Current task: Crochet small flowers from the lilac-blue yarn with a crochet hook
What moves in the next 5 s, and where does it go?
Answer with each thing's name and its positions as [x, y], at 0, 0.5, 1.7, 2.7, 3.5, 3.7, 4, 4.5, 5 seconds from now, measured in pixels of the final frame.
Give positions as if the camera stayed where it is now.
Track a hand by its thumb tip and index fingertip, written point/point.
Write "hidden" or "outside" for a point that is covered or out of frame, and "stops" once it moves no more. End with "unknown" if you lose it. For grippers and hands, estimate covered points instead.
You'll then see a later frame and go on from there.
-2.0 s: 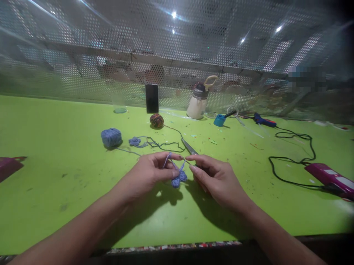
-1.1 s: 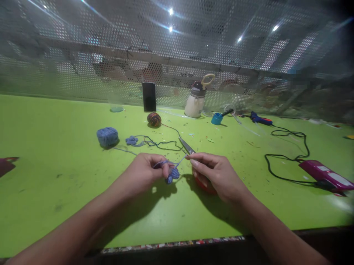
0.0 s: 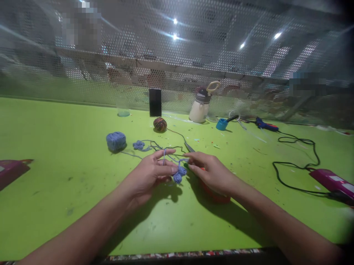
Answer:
lilac-blue crochet flower in progress: [179, 174] [179, 176] [184, 178] [183, 176] [177, 165] [180, 169] [184, 175] [188, 178] [183, 181]
green-handled crochet hook: [186, 165] hidden hidden hidden [184, 175] stops
left hand: [182, 170]/[176, 152] [185, 168]/[175, 150] [189, 176]/[186, 158] [186, 170]/[182, 155] [179, 158]/[179, 143] [181, 160]/[184, 146] [186, 167]/[190, 155] [192, 172]/[193, 156] [188, 182]/[194, 166]
right hand: [190, 165]/[181, 157] [178, 168]/[179, 169] [193, 175]/[184, 170] [191, 177]/[184, 169] [193, 174]/[191, 163] [192, 169]/[187, 171] [190, 172]/[192, 177] [193, 173]/[193, 176] [186, 176]/[192, 182]

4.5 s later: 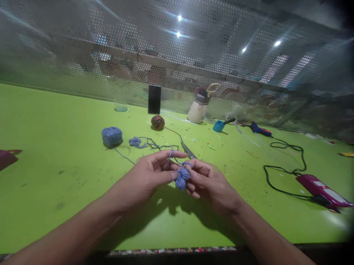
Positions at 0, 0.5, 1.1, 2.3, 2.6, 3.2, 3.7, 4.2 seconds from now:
lilac-blue crochet flower in progress: [183, 177] [177, 180] [176, 174] [179, 187] [179, 189] [177, 185] [179, 185] [175, 163]
left hand: [187, 172]/[189, 156] [182, 181]/[189, 165] [180, 171]/[179, 158] [184, 185]/[193, 164] [184, 187]/[193, 165] [181, 186]/[192, 170] [182, 182]/[186, 165] [177, 164]/[176, 147]
right hand: [188, 172]/[187, 175] [181, 175]/[187, 181] [182, 174]/[182, 176] [182, 182]/[187, 182] [183, 187]/[187, 183] [179, 183]/[185, 181] [180, 179]/[187, 181] [181, 171]/[178, 170]

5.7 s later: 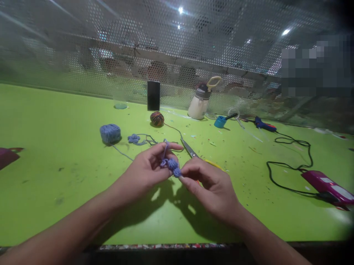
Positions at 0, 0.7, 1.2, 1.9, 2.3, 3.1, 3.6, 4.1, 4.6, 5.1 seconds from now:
lilac-blue crochet flower in progress: [173, 166] [174, 179] [174, 171] [173, 170] [174, 171] [175, 168] [176, 166] [177, 170] [174, 165] [175, 165]
left hand: [178, 166]/[181, 148] [178, 177]/[181, 158] [180, 174]/[185, 156] [173, 176]/[179, 149] [173, 175]/[180, 160] [173, 169]/[179, 151] [180, 173]/[178, 152] [179, 176]/[179, 154] [176, 170]/[172, 155] [180, 171]/[175, 152]
right hand: [182, 179]/[180, 178] [195, 197]/[182, 193] [184, 176]/[185, 182] [179, 168]/[185, 177] [177, 170]/[183, 178] [179, 167]/[184, 174] [178, 169]/[185, 176] [179, 170]/[183, 178] [185, 166]/[185, 165] [184, 176]/[183, 172]

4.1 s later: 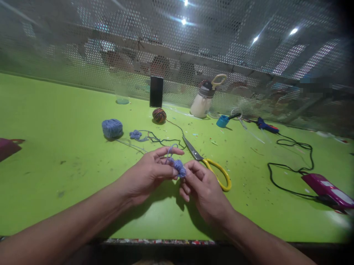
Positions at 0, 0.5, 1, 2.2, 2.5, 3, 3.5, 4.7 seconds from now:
lilac-blue crochet flower in progress: [179, 168] [176, 163] [178, 163] [179, 176] [179, 174] [179, 168] [179, 168] [178, 160]
left hand: [181, 174]/[182, 152] [179, 168]/[175, 153] [182, 169]/[178, 150] [182, 183]/[181, 158] [180, 181]/[177, 161] [181, 172]/[174, 160] [180, 174]/[170, 163] [182, 163]/[176, 150]
right hand: [181, 168]/[184, 176] [188, 165]/[187, 163] [186, 174]/[185, 171] [187, 184]/[190, 187] [185, 179]/[188, 182] [184, 172]/[187, 175] [182, 174]/[185, 175] [185, 167]/[179, 168]

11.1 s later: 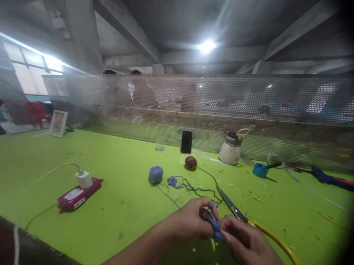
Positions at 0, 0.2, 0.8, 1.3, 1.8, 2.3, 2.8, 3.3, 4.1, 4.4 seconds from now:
lilac-blue crochet flower in progress: [216, 229] [217, 221] [215, 220] [212, 219] [214, 213] [218, 217] [219, 223] [202, 203] [199, 195] [201, 198]
green-handled crochet hook: hidden hidden hidden hidden [228, 234] [228, 234] [228, 234] [228, 234] [234, 198] [234, 205]
left hand: [219, 238]/[217, 218] [217, 232]/[216, 206] [218, 227]/[212, 202] [214, 226]/[213, 205] [219, 215]/[214, 199] [224, 227]/[218, 201] [229, 233]/[217, 188] [208, 211]/[205, 182] [204, 201]/[198, 174] [205, 202]/[201, 178]

